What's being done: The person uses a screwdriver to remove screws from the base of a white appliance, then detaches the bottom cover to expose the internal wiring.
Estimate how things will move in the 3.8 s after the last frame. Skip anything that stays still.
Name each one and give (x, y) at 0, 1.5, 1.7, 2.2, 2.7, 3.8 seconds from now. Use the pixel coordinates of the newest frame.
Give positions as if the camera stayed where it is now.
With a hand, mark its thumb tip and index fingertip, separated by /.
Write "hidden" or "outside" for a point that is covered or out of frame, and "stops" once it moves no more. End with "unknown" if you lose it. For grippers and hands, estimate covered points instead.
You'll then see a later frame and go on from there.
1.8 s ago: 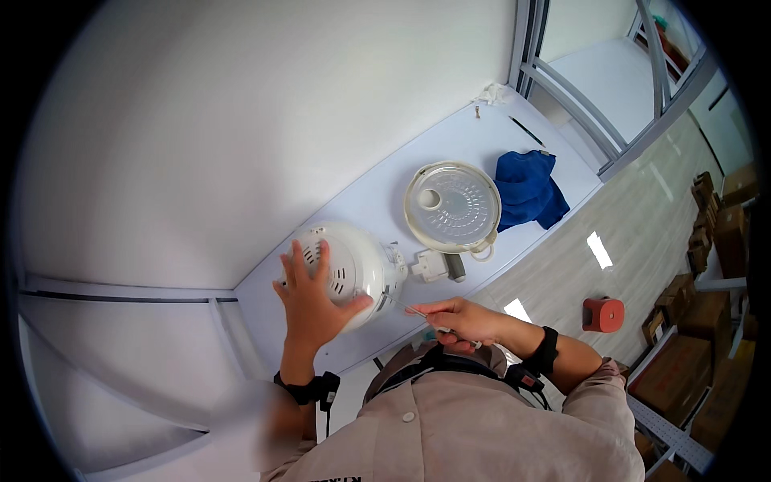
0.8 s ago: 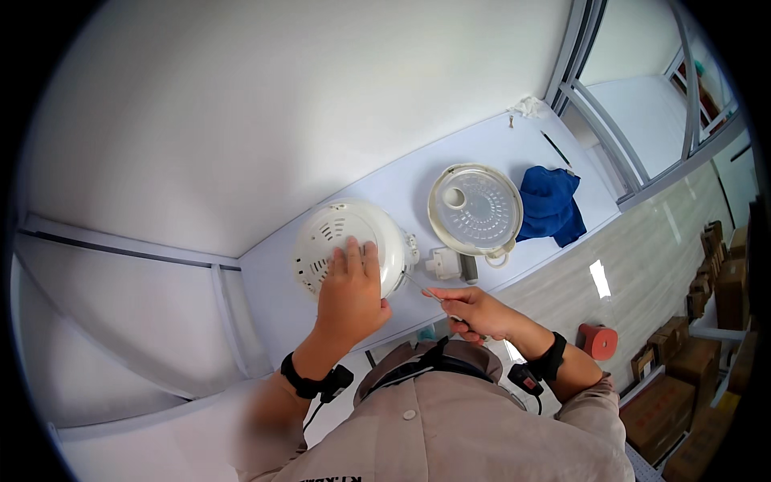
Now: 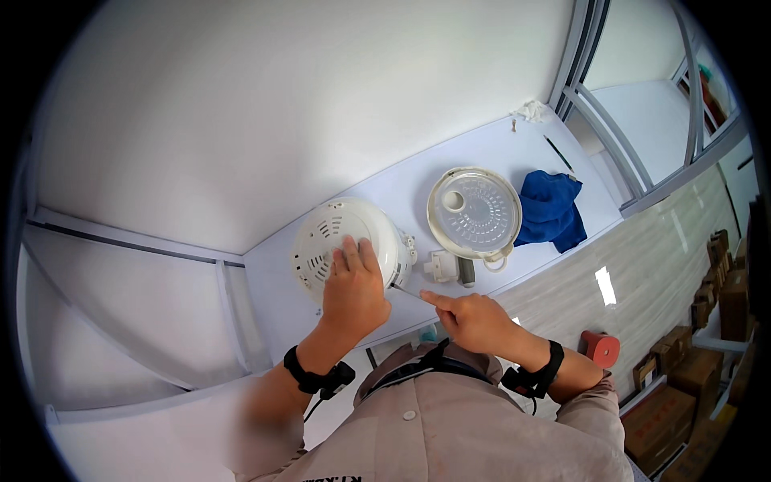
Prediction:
dark-handled screwdriver: (418, 296) (393, 285) (408, 290) (423, 297) (437, 304) (412, 301)
left hand: (371, 292)/(360, 243) (379, 288)/(371, 246) (378, 291)/(370, 246) (340, 241)/(304, 217) (336, 241)/(304, 220) (337, 249)/(308, 222)
right hand: (445, 314)/(427, 293) (413, 309)/(406, 303) (427, 314)/(416, 306) (444, 324)/(424, 311) (449, 319)/(428, 296) (418, 310)/(403, 292)

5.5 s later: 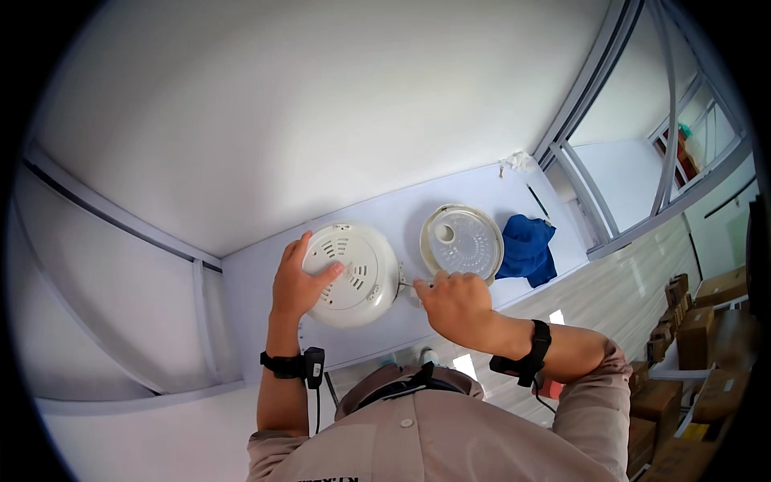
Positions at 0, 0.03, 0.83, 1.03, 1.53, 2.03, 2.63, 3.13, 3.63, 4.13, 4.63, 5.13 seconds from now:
right hand: (435, 300)/(429, 288) (436, 299)/(429, 286) (430, 311)/(414, 293) (439, 302)/(420, 286) (437, 294)/(417, 278) (425, 297)/(418, 286) (414, 300)/(412, 288) (411, 300)/(404, 256) (412, 302)/(400, 259) (415, 282)/(393, 245) (415, 254)/(399, 224) (435, 279)/(430, 273)

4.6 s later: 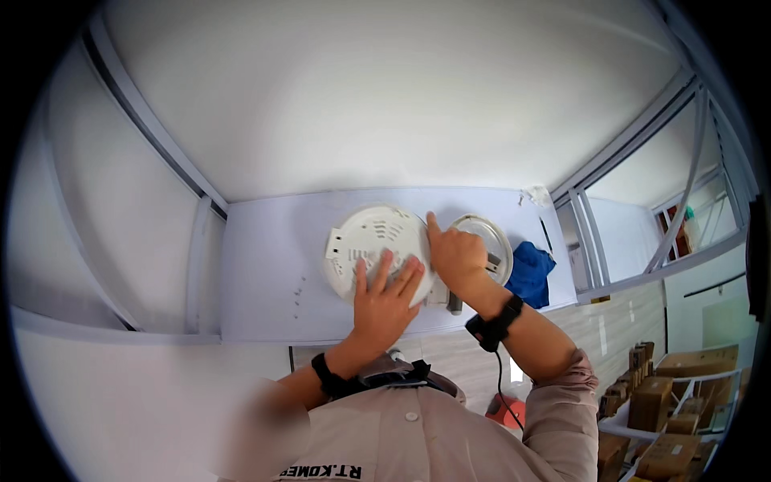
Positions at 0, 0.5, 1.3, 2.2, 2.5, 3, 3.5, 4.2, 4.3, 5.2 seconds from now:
white round vented bottom cover: (378, 254) (381, 264) (373, 255) (352, 264) (374, 264) (418, 271) (457, 286) (421, 276) (422, 275) (433, 272)
dark-handled screwdriver: hidden hidden (439, 272) (448, 309) (454, 312) (474, 323) (497, 327) (480, 335) (480, 336) (480, 320)
left hand: (413, 299)/(416, 265) (392, 316)/(402, 292) (358, 308)/(337, 266) (276, 292)/(297, 259) (291, 288)/(319, 255) (370, 326)/(370, 293) (399, 354)/(406, 317) (457, 331)/(458, 296) (458, 331)/(459, 296) (455, 356)/(465, 314)
right hand: (439, 251)/(431, 220) (452, 280)/(448, 273) (446, 283)/(440, 279) (429, 294)/(424, 278) (436, 292)/(431, 285) (478, 285)/(474, 280) (503, 299)/(496, 296) (459, 323)/(473, 310) (450, 328)/(468, 313) (480, 307)/(479, 292)

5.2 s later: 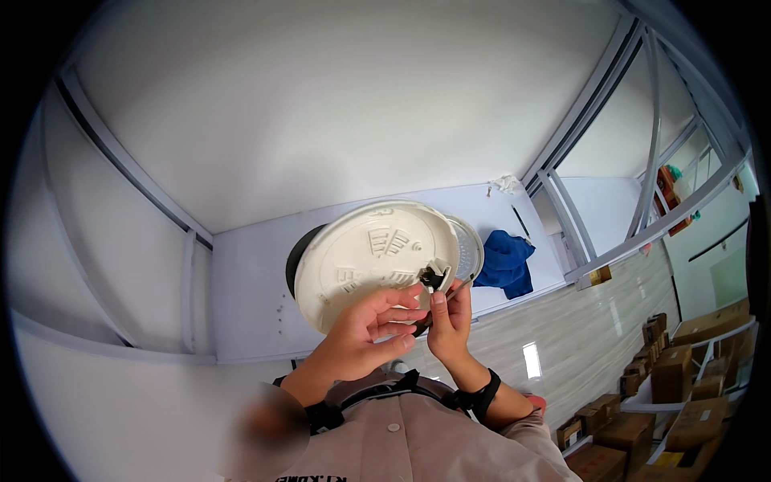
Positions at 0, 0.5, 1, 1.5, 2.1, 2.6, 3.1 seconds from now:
white round vented bottom cover: (376, 264) (391, 279) (469, 234) (443, 245) (446, 248) (448, 246) (442, 239)
dark-handled screwdriver: (440, 307) (457, 302) (479, 300) (472, 294) (468, 310) (478, 305) (420, 275)
left hand: (410, 342)/(415, 300) (415, 352)/(429, 303) (365, 334)/(369, 318) (330, 292)/(325, 278) (358, 276)/(344, 259) (354, 272)/(351, 269) (346, 264)/(345, 262)
right hand: (437, 293)/(436, 280) (445, 300)/(454, 273) (493, 271)/(491, 272) (474, 267)/(474, 271) (463, 274)/(468, 278) (467, 278)/(498, 268) (417, 279)/(417, 269)

